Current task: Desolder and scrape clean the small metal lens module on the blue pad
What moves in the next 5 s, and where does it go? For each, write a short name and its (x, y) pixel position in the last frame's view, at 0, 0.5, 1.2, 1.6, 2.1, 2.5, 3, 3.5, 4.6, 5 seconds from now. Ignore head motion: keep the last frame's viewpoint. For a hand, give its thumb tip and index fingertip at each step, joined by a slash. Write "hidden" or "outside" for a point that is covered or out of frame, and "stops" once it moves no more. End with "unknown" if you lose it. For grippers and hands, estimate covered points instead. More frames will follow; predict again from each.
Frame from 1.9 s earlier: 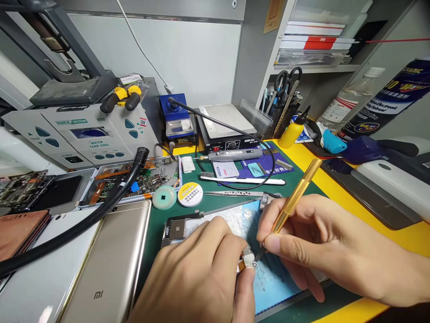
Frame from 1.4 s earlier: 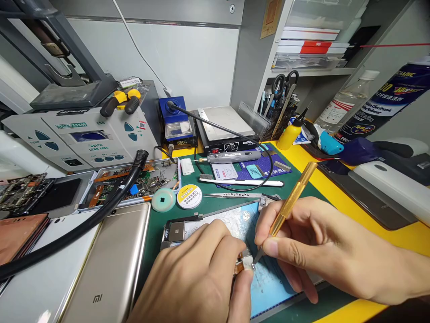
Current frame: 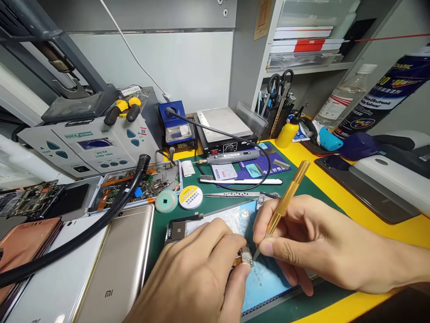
left hand: (232, 257)/(243, 261) (232, 257)/(243, 261) (231, 257)/(248, 260) (234, 258)/(249, 260) (234, 258)/(254, 257) (232, 257)/(251, 252) (233, 257)/(249, 256) (235, 258)/(251, 253) (238, 257)/(253, 256) (238, 255)/(255, 252)
right hand: (251, 262)/(261, 248) (250, 254)/(260, 248) (254, 261)/(262, 253) (255, 267)/(262, 253) (256, 265)/(262, 254) (256, 265)/(263, 254) (254, 266)/(262, 254) (251, 265)/(261, 251) (252, 266)/(262, 254) (252, 266)/(264, 259)

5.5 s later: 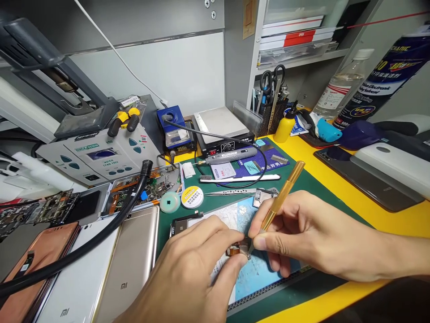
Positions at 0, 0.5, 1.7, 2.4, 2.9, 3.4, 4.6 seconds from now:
gold-handled craft knife: (275, 206) (278, 206) (269, 204) (269, 206) (264, 205) stops
right hand: (250, 256)/(259, 251) (249, 254)/(258, 249) (246, 243)/(258, 231) (246, 249)/(258, 228) (242, 248)/(255, 228) (247, 248)/(258, 231) (248, 247)/(254, 229)

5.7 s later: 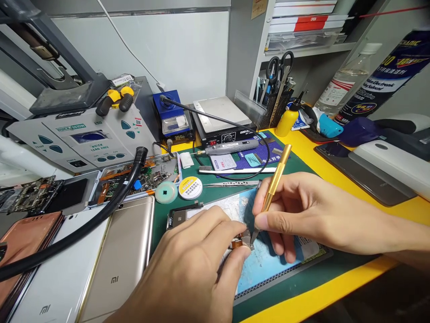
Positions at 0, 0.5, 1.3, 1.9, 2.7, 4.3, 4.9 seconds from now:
gold-handled craft knife: (271, 194) (269, 194) (275, 189) (279, 189) stops
left hand: (235, 244)/(248, 235) (235, 243)/(251, 236) (239, 243)/(249, 233) (239, 244)/(248, 238) (223, 231)/(239, 242) unknown
right hand: (253, 237)/(259, 221) (252, 240)/(260, 221) (258, 235)/(265, 219) (259, 238)/(269, 220) (262, 234)/(266, 218) (263, 217)/(266, 217) (262, 217)/(267, 215)

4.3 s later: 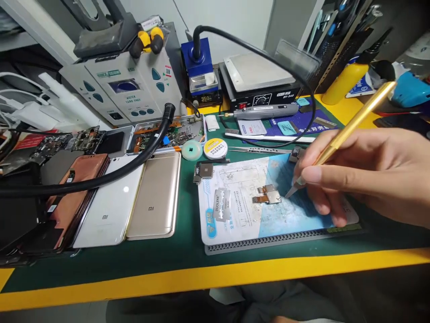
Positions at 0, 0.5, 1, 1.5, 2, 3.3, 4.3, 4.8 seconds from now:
right hand: (300, 175)/(303, 178) (301, 175)/(304, 176) (301, 184)/(307, 175) (305, 185)/(309, 176) (297, 193)/(301, 181) (290, 187)/(293, 181) (293, 187)/(301, 176) (291, 185)/(301, 179)

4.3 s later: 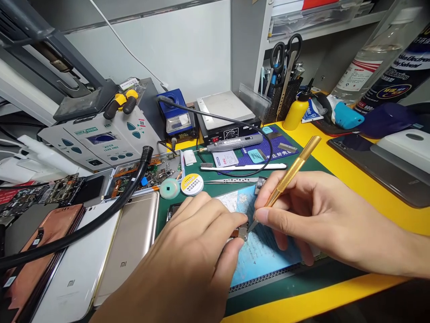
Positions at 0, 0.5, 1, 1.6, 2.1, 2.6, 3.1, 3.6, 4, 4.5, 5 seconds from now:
left hand: (232, 231)/(248, 229) (232, 231)/(246, 228) (230, 230)/(247, 228) (233, 232)/(249, 226) (237, 235)/(251, 233) (236, 235)/(247, 243) (235, 234)/(250, 237) (235, 234)/(256, 227) (236, 237)/(250, 227) (233, 236)/(250, 224) (232, 236)/(248, 224)
right hand: (251, 229)/(259, 214) (247, 227)/(258, 218) (249, 233)/(259, 221) (247, 230)/(255, 217) (248, 235)/(256, 219) (249, 238)/(259, 222) (249, 236)/(259, 221) (251, 236)/(258, 222) (249, 234)/(258, 222) (248, 228)/(256, 216) (250, 225)/(257, 215)

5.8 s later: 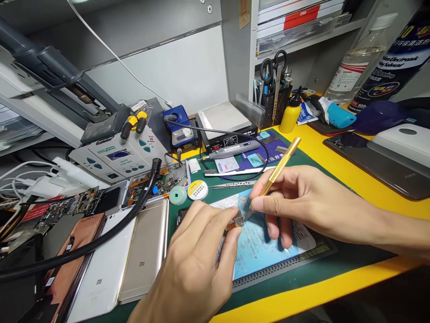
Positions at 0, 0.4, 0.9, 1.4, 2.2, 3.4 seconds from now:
gold-handled craft knife: (271, 179) (272, 180) (274, 183) (280, 188) (276, 187) (288, 194)
small metal lens module with orange flex cable: (237, 221) (238, 221) (242, 225) stops
left hand: (231, 227)/(240, 214) (233, 229)/(242, 215) (232, 232)/(246, 218) (233, 238)/(251, 224) (234, 231)/(251, 231) (234, 228)/(254, 225)
right hand: (249, 214)/(254, 205) (249, 217)/(255, 208) (245, 225)/(255, 215) (247, 231)/(253, 230) (247, 233)/(254, 222) (258, 231)/(256, 233)

